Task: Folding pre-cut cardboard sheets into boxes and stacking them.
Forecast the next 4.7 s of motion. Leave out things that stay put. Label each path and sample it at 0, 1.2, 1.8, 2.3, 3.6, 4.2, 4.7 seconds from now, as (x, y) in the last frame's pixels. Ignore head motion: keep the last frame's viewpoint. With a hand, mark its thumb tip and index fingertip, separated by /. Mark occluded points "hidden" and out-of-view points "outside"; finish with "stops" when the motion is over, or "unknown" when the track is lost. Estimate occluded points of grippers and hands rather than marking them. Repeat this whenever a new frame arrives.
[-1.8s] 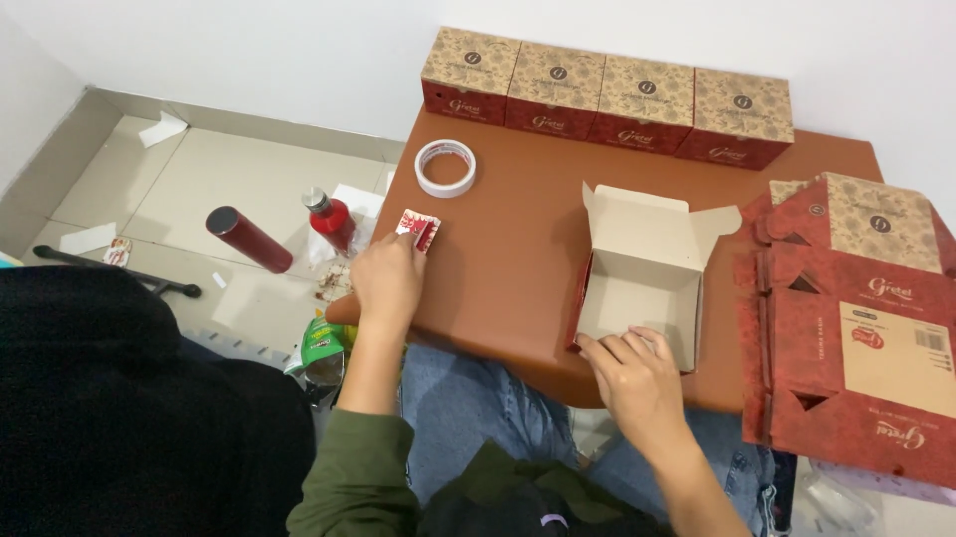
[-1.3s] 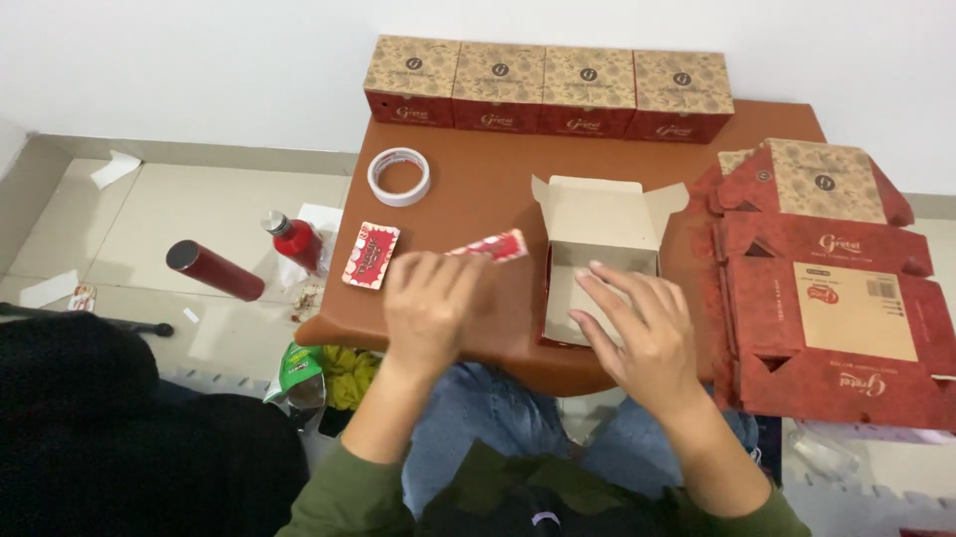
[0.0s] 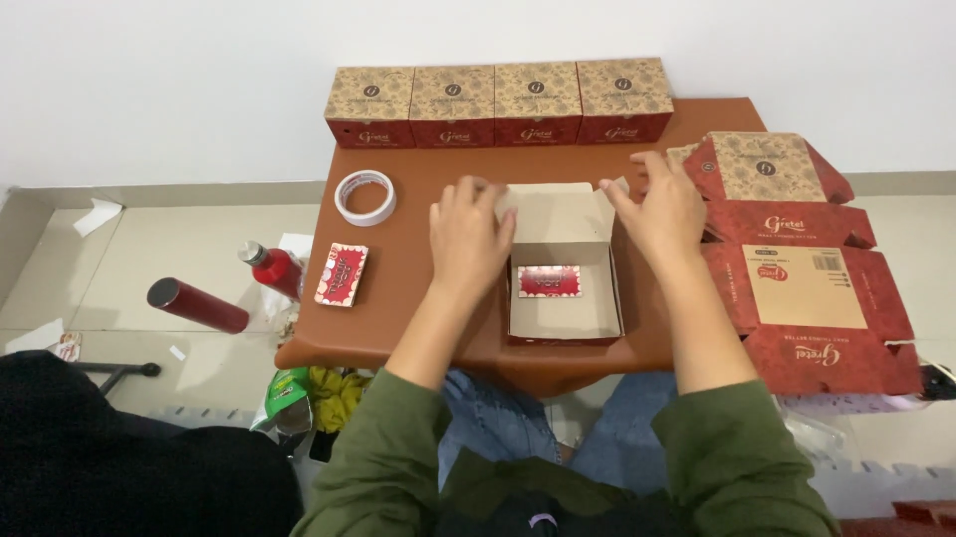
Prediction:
red and tan cardboard box: (563, 273) (567, 295) (565, 294) (567, 292) (588, 294) (592, 288) (547, 265)
left hand: (509, 217)/(501, 196) (508, 313)/(499, 262) (510, 308)/(506, 263) (506, 308)/(502, 263) (551, 372)/(503, 254) (549, 356)/(512, 242) (482, 309)/(456, 248)
right hand: (608, 190)/(631, 166) (616, 311)/(626, 258) (617, 308)/(621, 255) (613, 304)/(617, 256) (613, 333)/(617, 331) (543, 311)/(562, 322) (629, 319)/(636, 308)

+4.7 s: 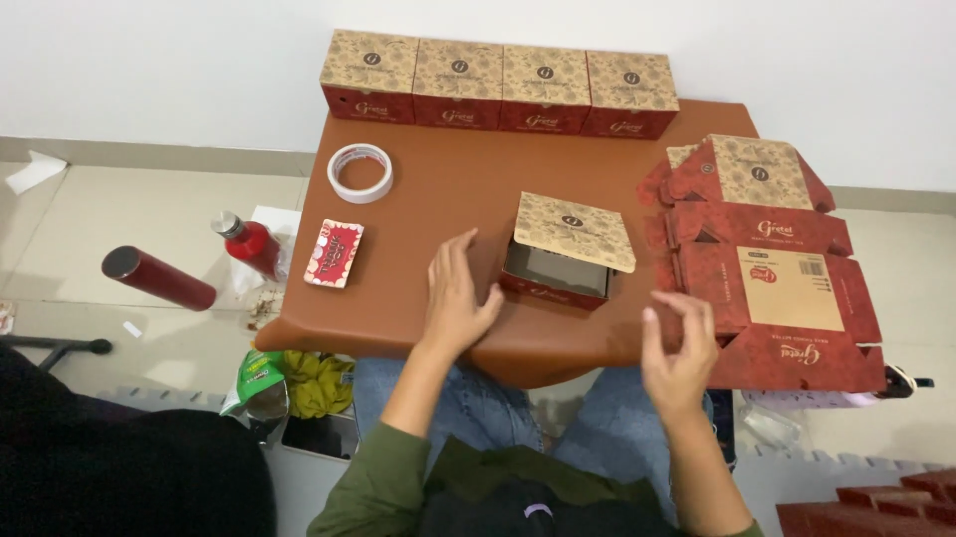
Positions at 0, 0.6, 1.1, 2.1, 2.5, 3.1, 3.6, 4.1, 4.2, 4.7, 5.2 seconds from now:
left hand: (495, 291)/(474, 227) (624, 285)/(600, 262) (607, 285)/(593, 270) (613, 311)/(623, 288) (496, 266)/(486, 216) (504, 233)/(502, 202) (515, 251)/(511, 202) (496, 266)/(509, 229) (515, 270)/(516, 240) (518, 267)/(521, 255) (513, 272)/(517, 267)
right hand: (647, 307)/(654, 297) (627, 270)/(650, 233) (641, 260)/(646, 223) (638, 268)/(648, 230) (613, 267)/(635, 228) (623, 262)/(613, 233) (622, 270)/(608, 232) (638, 272)/(629, 247) (619, 276)/(621, 253) (609, 279)/(612, 273) (610, 291)/(613, 281)

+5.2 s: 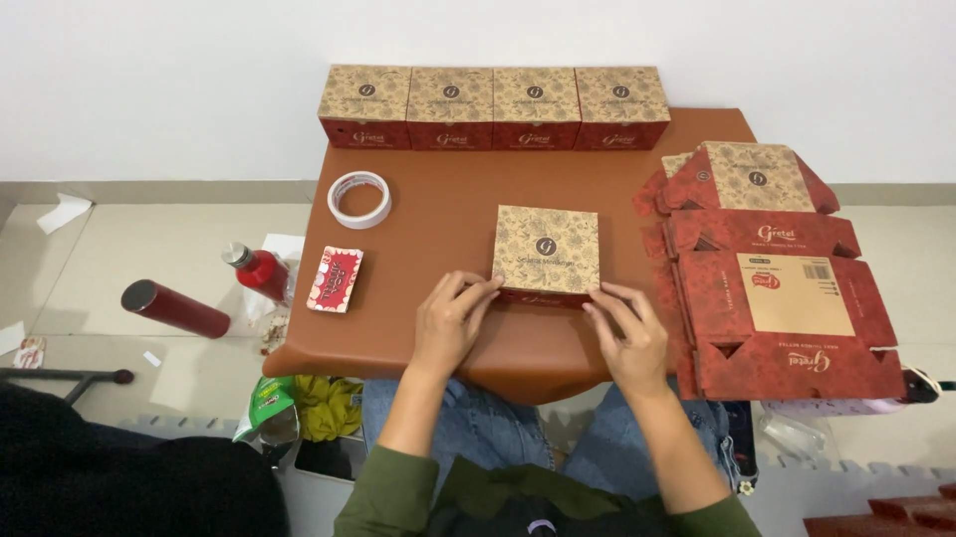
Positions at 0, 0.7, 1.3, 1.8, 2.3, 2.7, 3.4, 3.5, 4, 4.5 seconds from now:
red and tan cardboard box: (547, 255) (577, 238) (717, 95) (696, 104) (697, 118) stops
flat pre-cut red and tan cardboard sheet: (783, 267) (783, 267) (783, 267) (783, 267) (783, 267) (783, 267) (783, 267) (783, 267) (773, 278) (825, 204)
left hand: (492, 293)/(495, 287) (519, 279)/(529, 265) (666, 141)/(665, 129) (667, 125)/(666, 132) (668, 207)/(678, 184) (704, 328)/(703, 276) (706, 350)/(702, 285) (704, 352)/(698, 285) (700, 365)/(685, 275) (699, 392)/(657, 271)
right hand: (590, 304)/(592, 295) (622, 286)/(618, 284) (756, 139)/(764, 132) (742, 147)/(741, 139) (743, 200)/(764, 152) (715, 375)/(734, 332) (694, 387)/(713, 349) (700, 384)/(713, 349) (734, 393)/(740, 366) outside

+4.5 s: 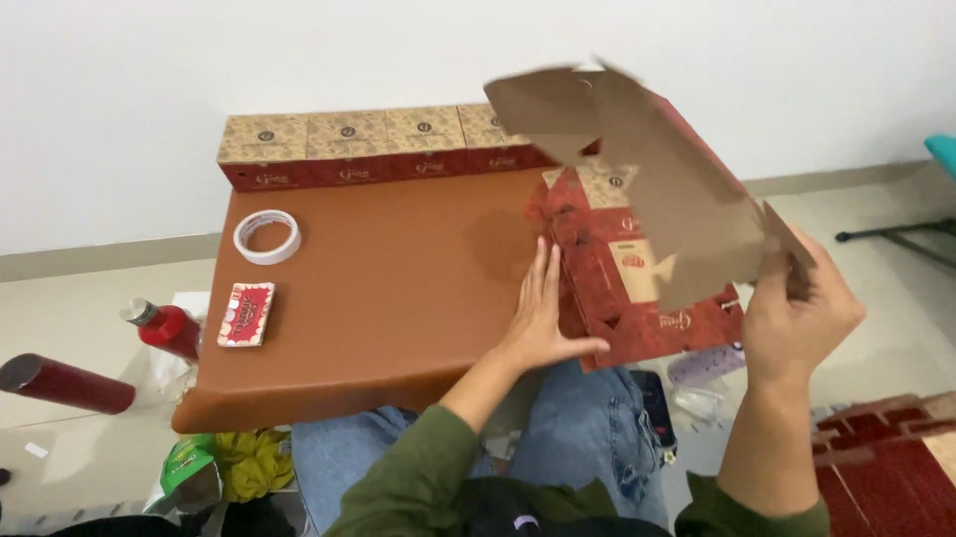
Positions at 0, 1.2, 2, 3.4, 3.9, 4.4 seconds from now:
flat pre-cut red and tan cardboard sheet: (665, 179) (435, 278) (443, 285) (452, 293) (454, 293) (450, 287)
left hand: (604, 346)/(555, 249) (395, 342)/(390, 331) (424, 400)/(426, 338) (384, 312)/(366, 283) (418, 323)/(371, 287) (387, 295)/(362, 256)
right hand: (776, 236)/(779, 216) (390, 412)/(396, 351) (478, 382)/(493, 308) (419, 313)/(428, 277) (488, 294)/(493, 263) (479, 350)/(480, 320)

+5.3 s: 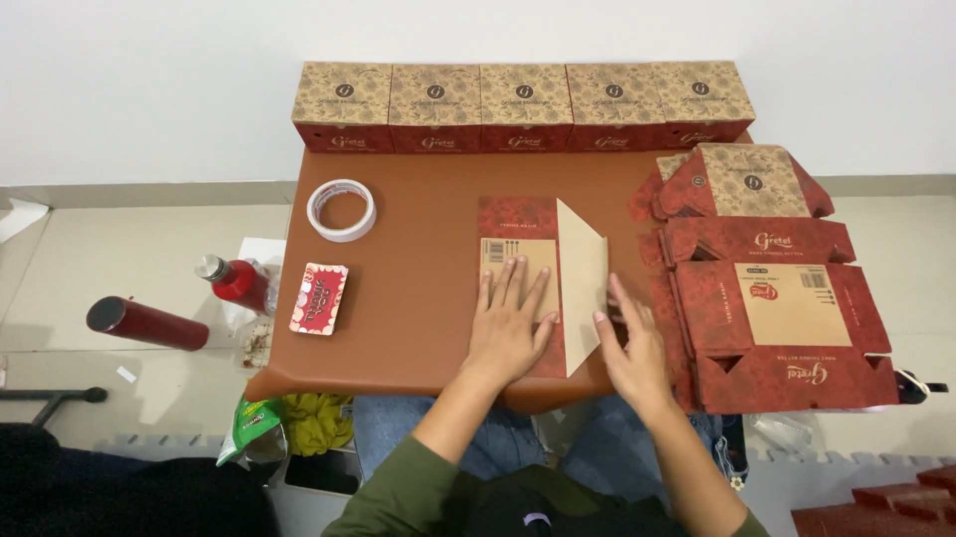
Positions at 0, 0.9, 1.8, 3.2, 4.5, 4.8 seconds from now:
flat pre-cut red and tan cardboard sheet: (544, 283) (543, 286) (510, 300) (502, 301) (530, 233) (528, 247)
left hand: (555, 318)/(548, 272) (557, 322)/(559, 277) (438, 348)/(440, 295) (466, 318)/(459, 275) (491, 306)/(497, 284) (507, 368)/(509, 351)
right hand: (597, 317)/(612, 277) (582, 354)/(596, 321) (575, 287)/(590, 250) (509, 368)/(544, 306) (607, 306)/(585, 293) (599, 363)/(577, 360)

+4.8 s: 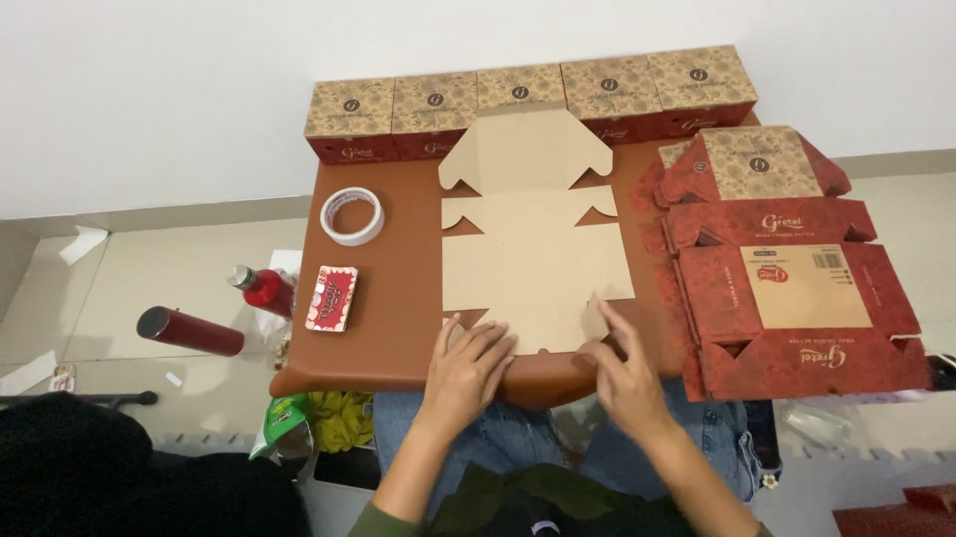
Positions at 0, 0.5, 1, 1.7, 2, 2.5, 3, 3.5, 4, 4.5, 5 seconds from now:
left hand: (512, 356)/(514, 339) (511, 363)/(518, 345) (489, 359)/(455, 310) (512, 333)/(496, 324) (506, 339)/(490, 314) (504, 341)/(501, 308) (508, 318)/(518, 285) (511, 263)/(515, 234) (516, 261)/(496, 233) (515, 264)/(500, 223) (520, 229)/(515, 200)
right hand: (604, 351)/(581, 348) (586, 349)/(562, 325) (581, 346)/(565, 337) (574, 343)/(602, 320) (572, 343)/(600, 308) (571, 340)/(572, 307) (572, 338)/(573, 306) (582, 327)/(573, 299) (568, 256)/(575, 227) (565, 258)/(570, 230) (570, 263)/(571, 235)

